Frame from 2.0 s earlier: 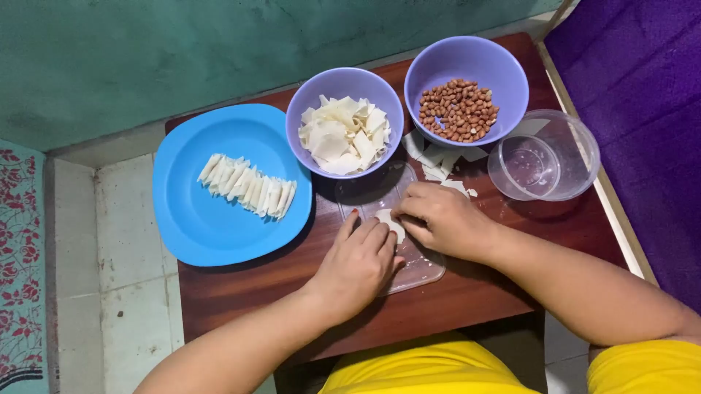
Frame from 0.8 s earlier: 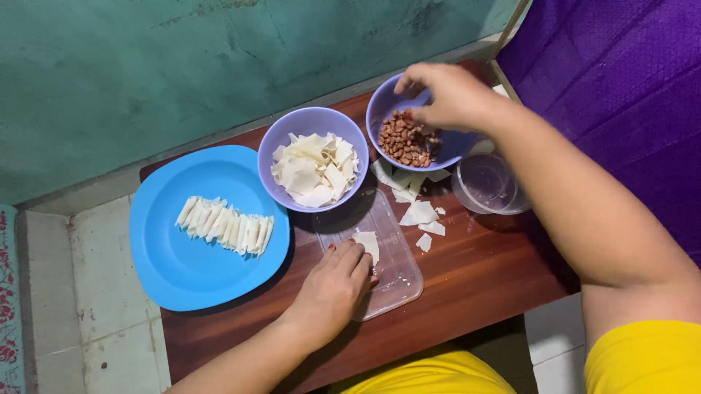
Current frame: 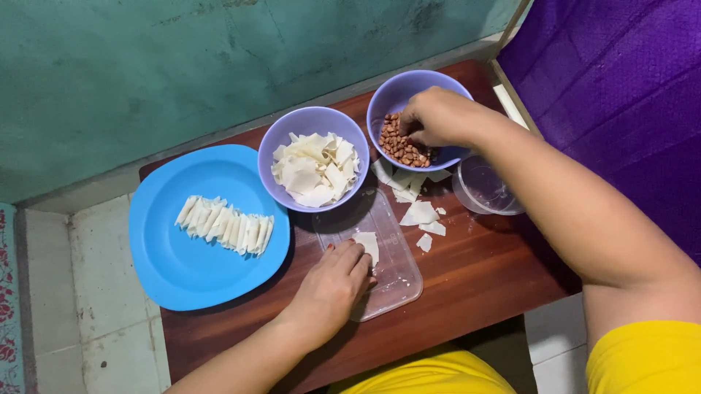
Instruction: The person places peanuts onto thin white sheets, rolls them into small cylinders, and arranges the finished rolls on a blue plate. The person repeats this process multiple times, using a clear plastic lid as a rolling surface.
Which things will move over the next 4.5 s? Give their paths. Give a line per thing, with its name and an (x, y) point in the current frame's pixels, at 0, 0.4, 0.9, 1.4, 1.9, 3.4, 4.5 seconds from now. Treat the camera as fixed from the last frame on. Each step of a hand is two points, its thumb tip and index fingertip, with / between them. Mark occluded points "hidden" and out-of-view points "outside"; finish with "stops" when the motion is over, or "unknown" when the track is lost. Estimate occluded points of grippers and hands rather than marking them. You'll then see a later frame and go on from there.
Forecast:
pinch of peanuts: hidden (411, 128) (368, 259) (369, 263) hidden hidden hidden
left hand: (372, 279)/(368, 259) (364, 273)/(366, 246) (365, 268)/(359, 256) (366, 264)/(362, 259) (369, 269)/(364, 259) (371, 264)/(371, 263) (367, 261)/(364, 255)
right hand: (414, 138)/(406, 136) (419, 132)/(411, 125) (383, 256)/(377, 254) (379, 260)/(377, 257) (371, 258)/(374, 253) (374, 258)/(373, 254) (379, 257)/(373, 252)

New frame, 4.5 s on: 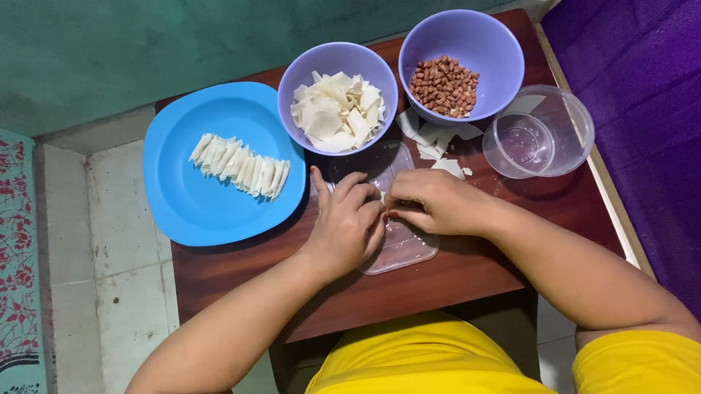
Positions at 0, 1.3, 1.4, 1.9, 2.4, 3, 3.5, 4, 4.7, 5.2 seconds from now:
left hand: (383, 216)/(381, 210) (383, 211)/(382, 211) (382, 209)/(381, 208) (382, 211)/(376, 208) (381, 213)/(375, 211) (384, 215)/(378, 211) (385, 217)/(380, 215) (385, 213)/(381, 212) (368, 218)/(379, 213) (366, 219)/(378, 216)
right hand: (397, 212)/(391, 206) (396, 208)/(392, 205) (396, 205)/(393, 204) (396, 207)/(394, 207) (396, 212)/(393, 207) (406, 203)/(402, 209) (407, 205)/(398, 205) (400, 211)/(394, 208) (557, 137)/(527, 126) (525, 148)/(485, 134)

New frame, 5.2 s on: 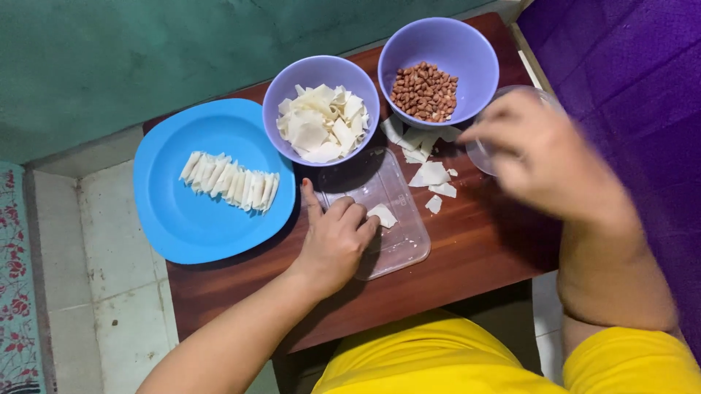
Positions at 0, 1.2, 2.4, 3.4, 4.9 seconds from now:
thin white wrapper sheet: (381, 216) (384, 216) (388, 211) (391, 204) (383, 194)
left hand: (356, 226)/(368, 222) (376, 224)/(378, 215) (383, 223)/(383, 194) (385, 215)/(384, 211) (377, 205)/(378, 198)
right hand: (503, 149)/(464, 138) (405, 211)/(384, 207) (396, 220)/(397, 209) (406, 191)/(392, 185) (380, 202)/(376, 194)

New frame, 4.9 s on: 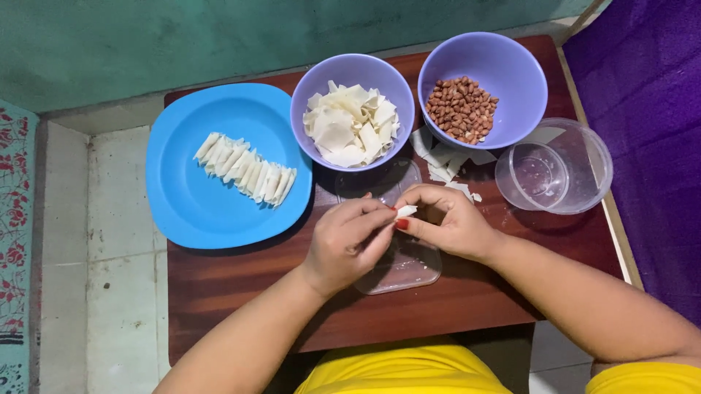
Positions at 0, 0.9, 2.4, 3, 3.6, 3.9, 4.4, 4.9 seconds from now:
thin white wrapper sheet: (403, 212) (403, 219) (347, 196) (256, 160) (195, 137) (199, 135) stops
left hand: (396, 223)/(398, 217) (396, 224)/(396, 217) (341, 201)/(349, 194) (204, 149)/(203, 143) (184, 144)/(189, 135) (189, 146)/(190, 136) (196, 140)/(197, 133) (191, 141)/(194, 133)
right hand: (399, 219)/(395, 210) (400, 224)/(395, 211) (403, 225)/(393, 199) (396, 230)/(390, 209) (391, 234)/(387, 224) (392, 232)/(387, 228) (392, 233)/(387, 233) (391, 232)/(388, 234)

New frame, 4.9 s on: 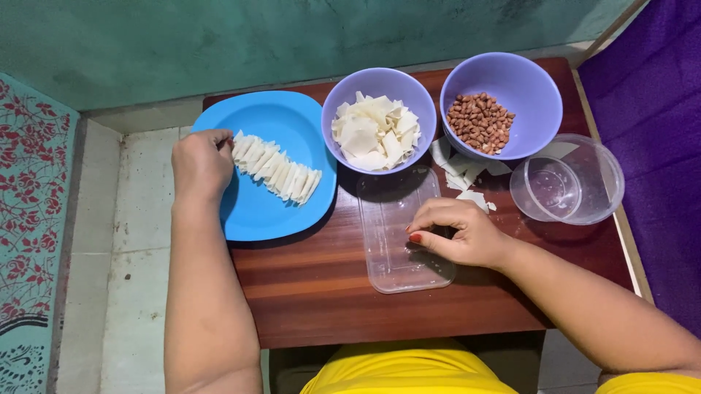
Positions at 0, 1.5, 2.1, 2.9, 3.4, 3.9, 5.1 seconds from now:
left hand: (223, 142)/(226, 135) (399, 226)/(405, 204) (400, 218)/(411, 220) (391, 231)/(391, 230) (391, 233)/(391, 231) (393, 242)/(399, 234) (403, 239)/(392, 231)
right hand: (410, 234)/(407, 235) (425, 227)/(422, 189) (429, 212)/(415, 217) (436, 218)/(414, 225) (431, 220)/(417, 225) (530, 171)/(507, 159) (497, 111)/(490, 105)

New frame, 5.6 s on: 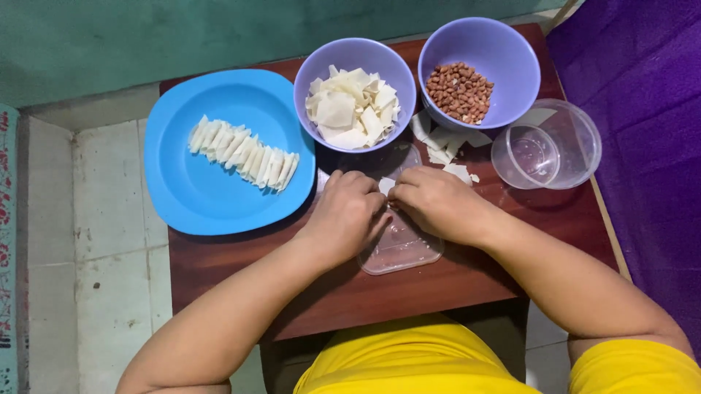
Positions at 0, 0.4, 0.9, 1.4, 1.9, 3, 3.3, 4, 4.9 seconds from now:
thin white wrapper sheet: (387, 187) (387, 190) (389, 186) (390, 187) (390, 186) (394, 193) (397, 197) stops
right hand: (401, 203)/(397, 196) (403, 201)/(401, 202) (401, 203)/(398, 195) (408, 198)/(399, 194) (405, 200)/(400, 196) (401, 204)/(409, 200) (403, 204)/(412, 200) (413, 207)/(408, 203) (407, 217)/(411, 206)

